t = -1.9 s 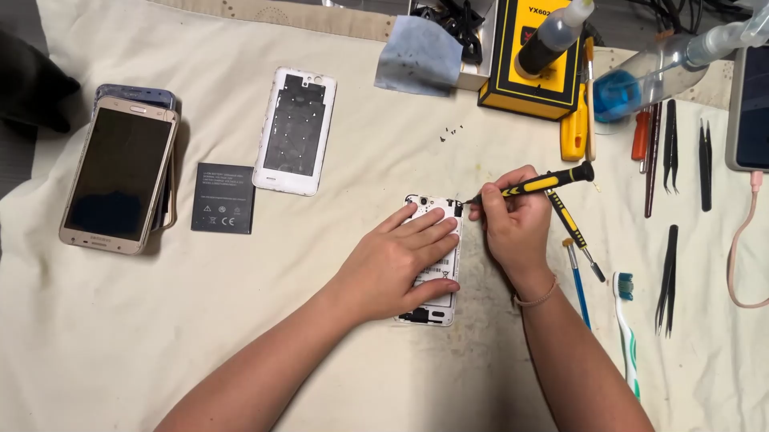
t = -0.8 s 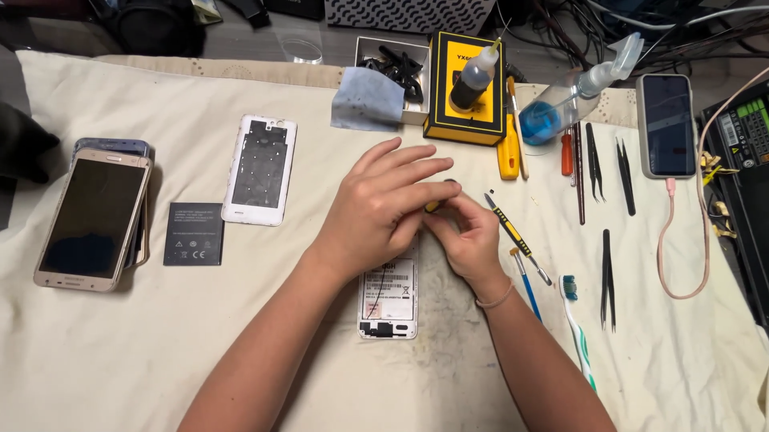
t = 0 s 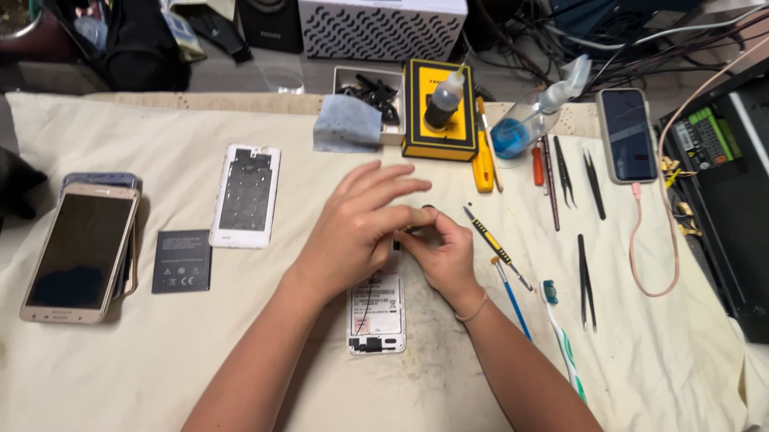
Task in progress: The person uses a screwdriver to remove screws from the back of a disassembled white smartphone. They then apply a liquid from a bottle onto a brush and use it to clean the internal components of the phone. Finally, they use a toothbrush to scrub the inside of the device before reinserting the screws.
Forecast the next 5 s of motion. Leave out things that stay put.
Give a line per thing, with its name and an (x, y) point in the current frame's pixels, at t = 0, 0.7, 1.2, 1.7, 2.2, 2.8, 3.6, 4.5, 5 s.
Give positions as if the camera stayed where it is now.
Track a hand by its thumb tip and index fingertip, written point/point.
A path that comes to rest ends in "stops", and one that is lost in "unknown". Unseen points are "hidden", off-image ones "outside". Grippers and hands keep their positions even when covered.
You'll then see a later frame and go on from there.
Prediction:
left hand: (405, 213)/(432, 223) (425, 221)/(432, 217) (425, 218)/(427, 214) (425, 217)/(428, 215) (428, 219)/(429, 218) (429, 220)/(430, 219) (424, 215)/(423, 214) stops
right hand: (394, 236)/(406, 226) (406, 238)/(407, 240) (403, 231)/(408, 222) (404, 234)/(409, 222) (402, 229)/(407, 223) (410, 230)/(417, 219) (417, 222)/(404, 219) (402, 238)/(406, 213) (415, 236)/(401, 226)

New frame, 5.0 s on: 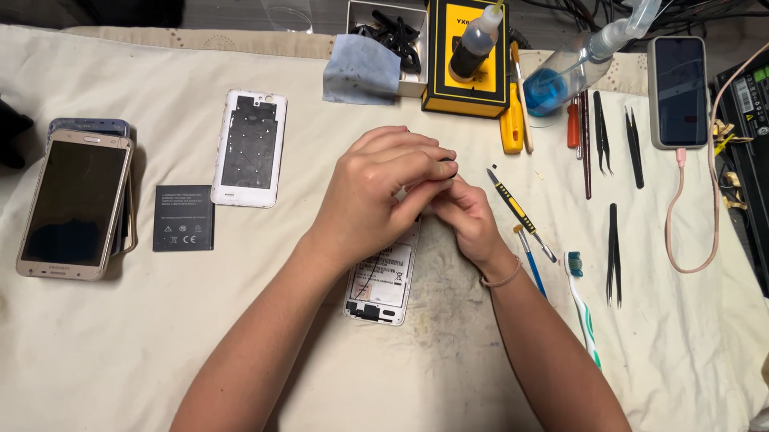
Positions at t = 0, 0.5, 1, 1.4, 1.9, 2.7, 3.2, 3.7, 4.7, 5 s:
black and yellow screwdriver: (434, 186) (439, 180) (442, 175) (443, 186) (475, 183) (477, 185) (476, 184) (436, 190) (446, 191) (446, 193)
left hand: (448, 176)/(450, 175) (433, 167)/(445, 110) (434, 168)/(453, 124) (441, 176)/(463, 165) (391, 250)/(396, 209) (386, 241)/(389, 223) (385, 240)/(386, 223) (412, 208)/(419, 146) (461, 178)/(467, 172) (462, 181)/(469, 174)
right hand: (432, 204)/(417, 192) (439, 191)/(427, 167) (445, 188)/(432, 159) (437, 200)/(427, 189) (441, 200)/(451, 186) (444, 200)/(453, 188) (443, 199)/(452, 188) (429, 207)/(432, 184) (434, 200)/(434, 170) (437, 200)/(417, 178)

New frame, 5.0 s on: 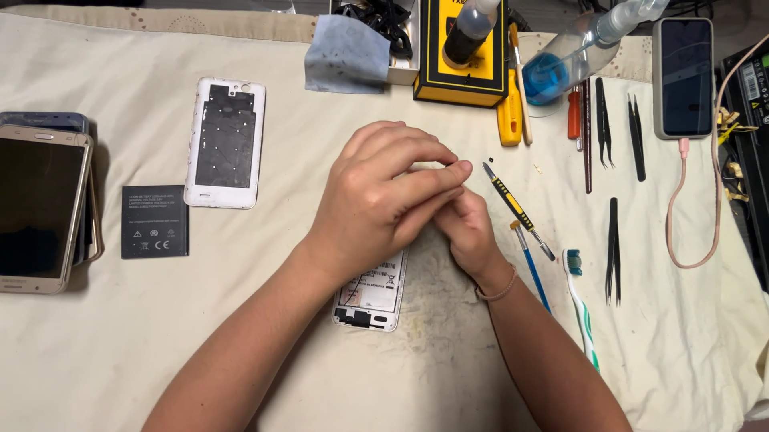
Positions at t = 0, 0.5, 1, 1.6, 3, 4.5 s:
disassembled white smartphone: (374, 266) (374, 266) (393, 256) (334, 218) (400, 307) (400, 329)
black and yellow screwdriver: (439, 191) (441, 186) (485, 154) (490, 155) (444, 208) (444, 208)
blue-handled brush: (533, 271) (533, 271) (533, 271) (533, 271) (551, 308) (305, 228)
needle-tip bottle with black label: (470, 30) (470, 30) (470, 30) (470, 30) (470, 30) (475, 70)
left hand: (456, 182)/(464, 173) (443, 173)/(463, 160) (407, 285)/(364, 205) (358, 219)/(374, 196) (399, 274)/(374, 233) (350, 199)/(356, 194)
right hand: (429, 197)/(407, 172) (424, 199)/(415, 186) (468, 167)/(460, 151) (476, 169)/(468, 154) (450, 218)/(469, 236) (511, 64)/(512, 21)

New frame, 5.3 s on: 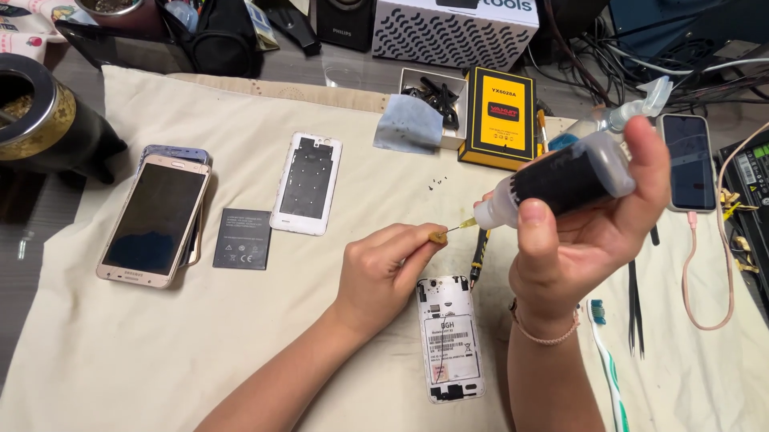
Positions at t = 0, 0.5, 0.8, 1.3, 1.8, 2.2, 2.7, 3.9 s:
needle-tip bottle with black label: (556, 182) (556, 181) (555, 180) (561, 176) (560, 175) (559, 175) (545, 157) (548, 132)
right hand: (533, 202)/(640, 130) (535, 200)/(622, 132) (533, 199)/(619, 132) (536, 193)/(619, 130) (540, 192)/(624, 123) (537, 194)/(623, 124) (539, 170)/(589, 113) (532, 145)/(566, 127)

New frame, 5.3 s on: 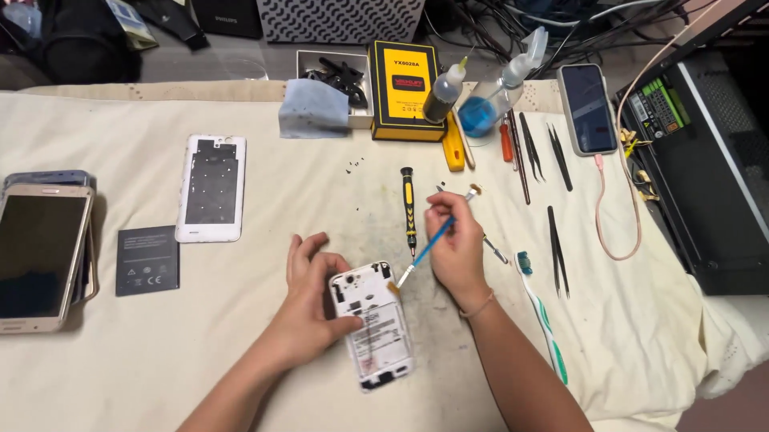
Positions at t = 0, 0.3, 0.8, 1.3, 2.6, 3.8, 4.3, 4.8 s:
disassembled white smartphone: (371, 326) (327, 274) (305, 274) (301, 271) (292, 286) (291, 288) (318, 282) (321, 291)
blue-handled brush: (434, 240) (467, 274) (388, 243) (381, 257) (344, 251) (352, 288) (339, 311) (356, 264)
left hand: (357, 324)/(347, 280) (317, 289)/(310, 242) (230, 236)/(317, 217) (232, 236)/(317, 220) (244, 237)/(330, 227) (250, 239)/(331, 232) (253, 241)/(343, 229) (262, 237)/(341, 229)
right hand: (431, 212)/(428, 202) (412, 232)/(387, 230) (324, 240)/(317, 244) (317, 241)/(310, 247) (275, 262)/(273, 272) (280, 278)/(278, 287) (271, 284)/(269, 283) (295, 257)/(294, 266)

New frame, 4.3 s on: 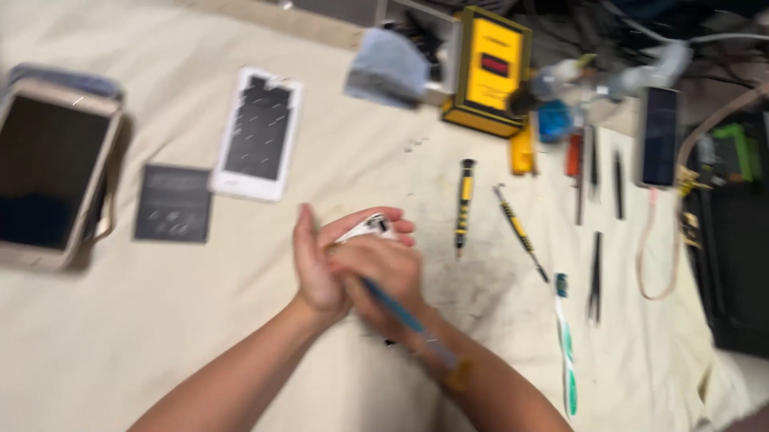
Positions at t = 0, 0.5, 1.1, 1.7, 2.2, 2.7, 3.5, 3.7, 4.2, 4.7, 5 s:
disassembled white smartphone: (376, 274) (373, 281) (374, 282) (374, 281) (372, 282) (372, 281) (366, 265) (365, 262) (365, 259) (361, 257) (359, 255)
blue-handled brush: (400, 313) (424, 264) (435, 268) (434, 283) (436, 270) (436, 271) (452, 253) (434, 272) (423, 284) (428, 288) (434, 279)
left hand: (302, 209)/(397, 214) (312, 207)/(395, 214) (314, 201)/(397, 212) (312, 203)/(395, 215) (310, 204)/(396, 216) (314, 204)/(395, 216) (285, 206)/(381, 195) (282, 204)/(382, 196) (280, 199)/(375, 201) (276, 198)/(370, 199) (274, 197)/(367, 198)
right hand: (328, 268)/(323, 265) (360, 242)/(353, 251) (360, 242)/(350, 254) (359, 245)/(351, 252) (361, 243)/(353, 253) (358, 250)/(351, 260) (387, 220)/(369, 224) (357, 252)/(343, 260) (351, 261)/(337, 269) (358, 267)/(350, 276) (364, 262)/(350, 268)

